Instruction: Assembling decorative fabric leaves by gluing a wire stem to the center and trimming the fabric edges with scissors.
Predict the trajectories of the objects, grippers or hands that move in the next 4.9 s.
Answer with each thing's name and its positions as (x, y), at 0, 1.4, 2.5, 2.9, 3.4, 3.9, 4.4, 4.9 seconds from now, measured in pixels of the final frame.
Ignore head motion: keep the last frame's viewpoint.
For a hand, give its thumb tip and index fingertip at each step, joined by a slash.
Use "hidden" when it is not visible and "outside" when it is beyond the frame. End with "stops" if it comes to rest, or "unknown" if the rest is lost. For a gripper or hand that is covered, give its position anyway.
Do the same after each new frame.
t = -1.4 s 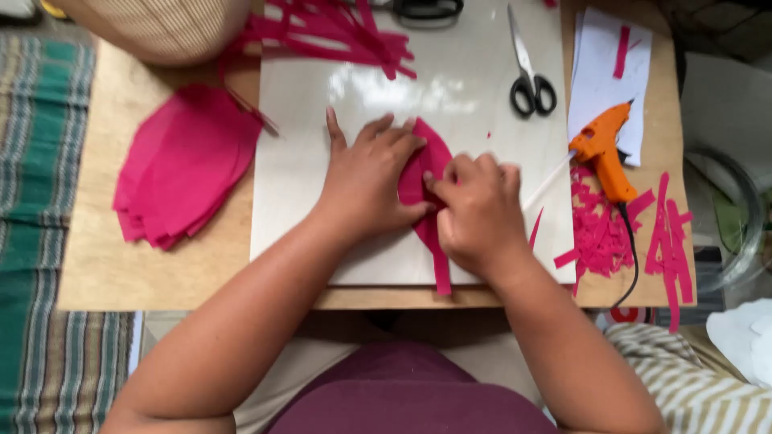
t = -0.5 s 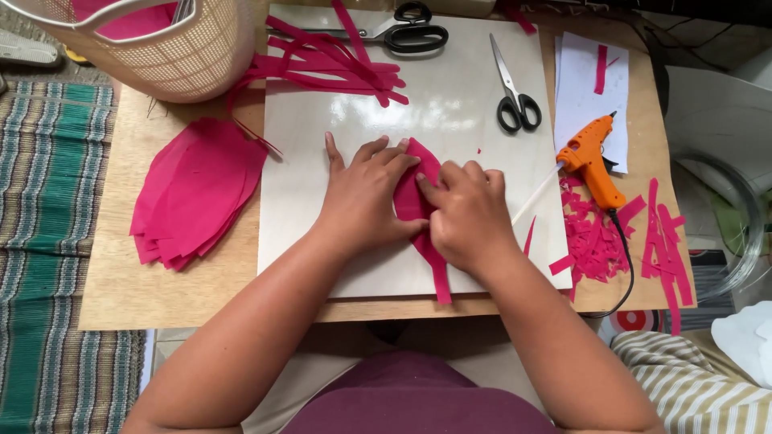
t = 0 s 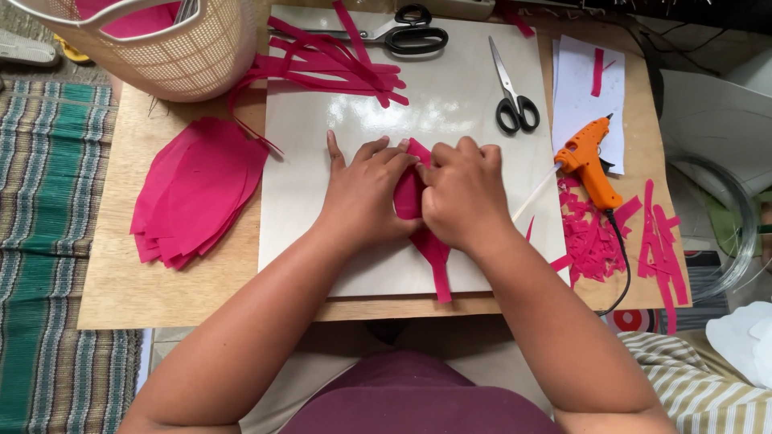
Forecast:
pink fabric leaf with wire stem and strip: (415, 203) (429, 201) (429, 208) (432, 205) (430, 202) stops
left hand: (419, 221)/(415, 163) (421, 215)/(418, 162) (423, 200)/(416, 165) (420, 203)/(418, 163) (421, 205)/(425, 179) (423, 227)/(425, 185) (438, 258)/(422, 192) (436, 265)/(414, 196)
right hand: (441, 196)/(422, 180) (470, 258)/(441, 242) (434, 171)/(432, 167) (446, 177)/(446, 153) (439, 253)/(443, 239) (441, 258)/(442, 240) (441, 257)/(440, 220) (592, 186)/(606, 175)

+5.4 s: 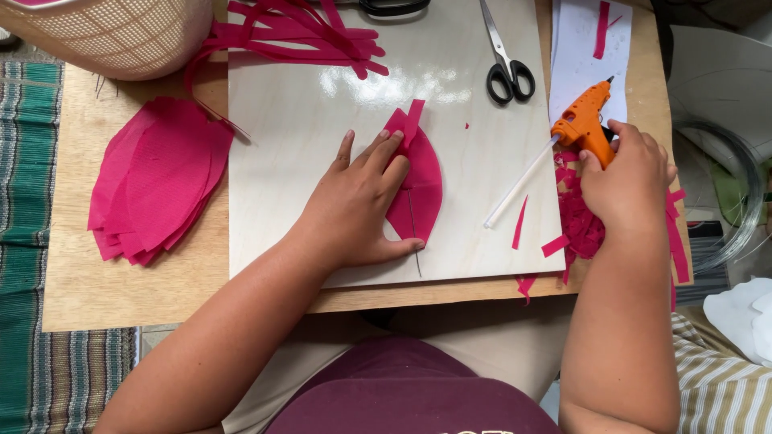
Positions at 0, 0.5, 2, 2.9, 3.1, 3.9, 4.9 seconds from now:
orange hot glue gun: (584, 119) (635, 97) (463, 212) (464, 215) (461, 216) (458, 225) (465, 230)
right hand: (586, 151)/(613, 124) (637, 134)/(648, 108) (475, 231)/(477, 235) (477, 236)/(496, 259) (476, 236)/(497, 262) (473, 243)/(491, 267) (481, 250)/(502, 276)

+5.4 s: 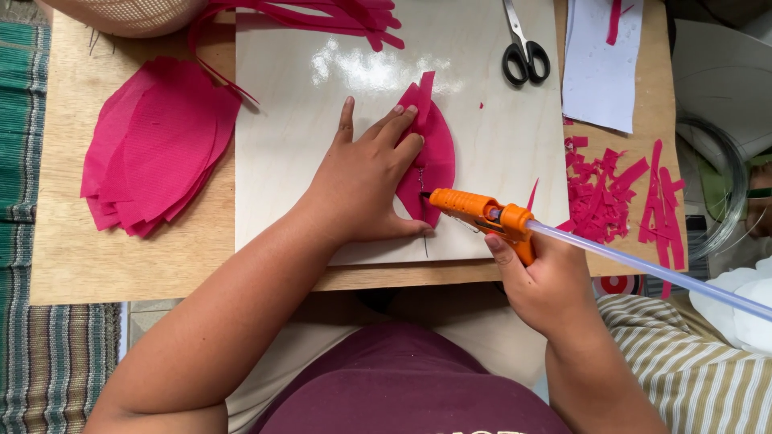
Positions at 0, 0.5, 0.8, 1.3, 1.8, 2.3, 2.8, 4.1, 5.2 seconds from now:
orange hot glue gun: (485, 213) (489, 218) (484, 223) (490, 227) (484, 233) (488, 235) (483, 239) (483, 244) (618, 110)
right hand: (493, 237)/(505, 259) (497, 241)/(512, 265) (493, 247)/(508, 269) (499, 250)/(520, 279) (495, 256)/(510, 270) (498, 260)/(511, 272) (493, 262)/(501, 268) (494, 267)/(500, 268) (619, 149)/(657, 115)

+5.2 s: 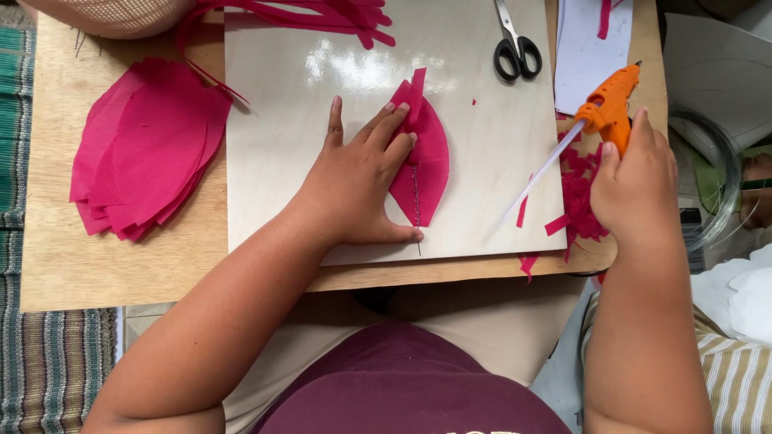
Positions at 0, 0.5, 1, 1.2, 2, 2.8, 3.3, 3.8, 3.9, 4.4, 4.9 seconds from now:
orange hot glue gun: (609, 105) (587, 109) stops
left hand: (420, 243)/(408, 147) (420, 241)/(410, 144) (418, 245)/(422, 100) (421, 246)/(417, 97) (417, 240)/(412, 149) (418, 237)/(403, 158) (418, 239)/(399, 163) (419, 240)/(400, 163) (417, 250)/(398, 162) (422, 209)/(402, 158) (420, 223)/(403, 158)
right hand: (612, 144)/(648, 109) (552, 116)/(559, 94) (420, 138)/(424, 139) (421, 153)/(423, 152) (427, 214)/(424, 213) (427, 226)/(425, 232) (432, 224)/(423, 234) (439, 222)/(423, 232) (441, 223)/(424, 233) stops

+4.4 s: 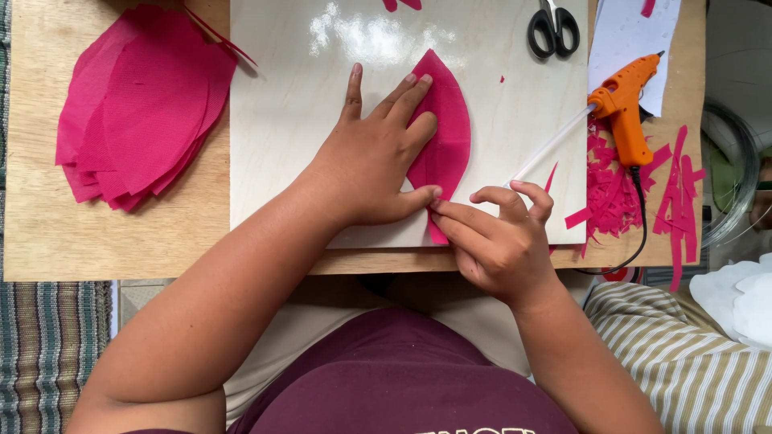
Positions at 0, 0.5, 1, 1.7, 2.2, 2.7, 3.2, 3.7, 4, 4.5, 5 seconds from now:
left hand: (438, 194)/(420, 137) (434, 208)/(421, 137) (432, 207)/(422, 134) (432, 202)/(418, 139) (429, 207)/(417, 139) (427, 217)/(421, 138) (434, 260)/(411, 145) (440, 244)/(413, 142) (445, 232)/(417, 144) (453, 214)/(427, 131) (453, 188)/(432, 84)
right hand: (459, 215)/(438, 220) (459, 217)/(438, 221) (468, 230)/(454, 200) (448, 199)/(436, 169) (467, 184)/(430, 155) (463, 204)/(430, 187) (465, 218)/(431, 210) (465, 214)/(432, 197) (472, 188)/(433, 157) (472, 156)/(435, 141) (489, 136)/(442, 117)

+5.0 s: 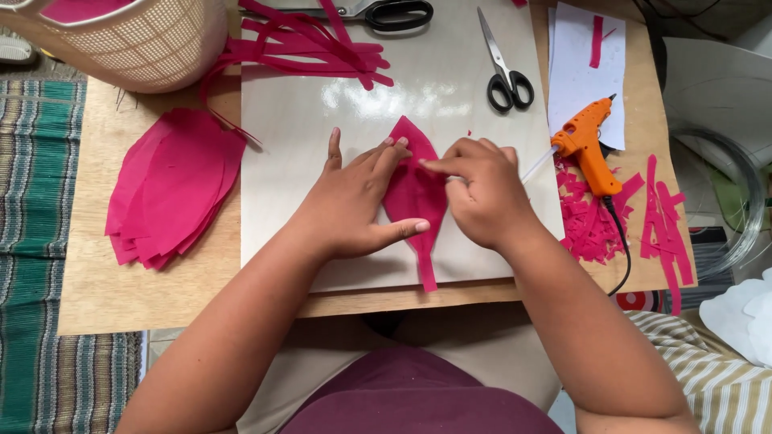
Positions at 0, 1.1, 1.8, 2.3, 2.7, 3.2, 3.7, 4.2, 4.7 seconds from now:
pink fabric leaf with wire stem and strip: (415, 187) (426, 199) (424, 184) (411, 183) (407, 153) (402, 164) (402, 169) (398, 173) (384, 173)
small black-handled scissors: (503, 72) (503, 72) (503, 72) (503, 72) (503, 72) (504, 70) (513, 81) (489, 85) (477, 137)
left hand: (429, 228)/(406, 143) (431, 292)/(446, 195) (415, 195)/(419, 184) (416, 171)/(417, 164) (407, 128)/(410, 73) (404, 142)/(419, 63) (404, 146)/(425, 85) (400, 122)/(408, 95) (389, 124)/(383, 71)
right hand: (461, 181)/(419, 168) (431, 287)/(428, 274) (483, 102)/(488, 95) (467, 91)/(463, 89) (503, 73)/(513, 55) (517, 96)/(526, 79) (513, 106)/(535, 87) (501, 116)/(497, 85) (508, 148)/(473, 154)

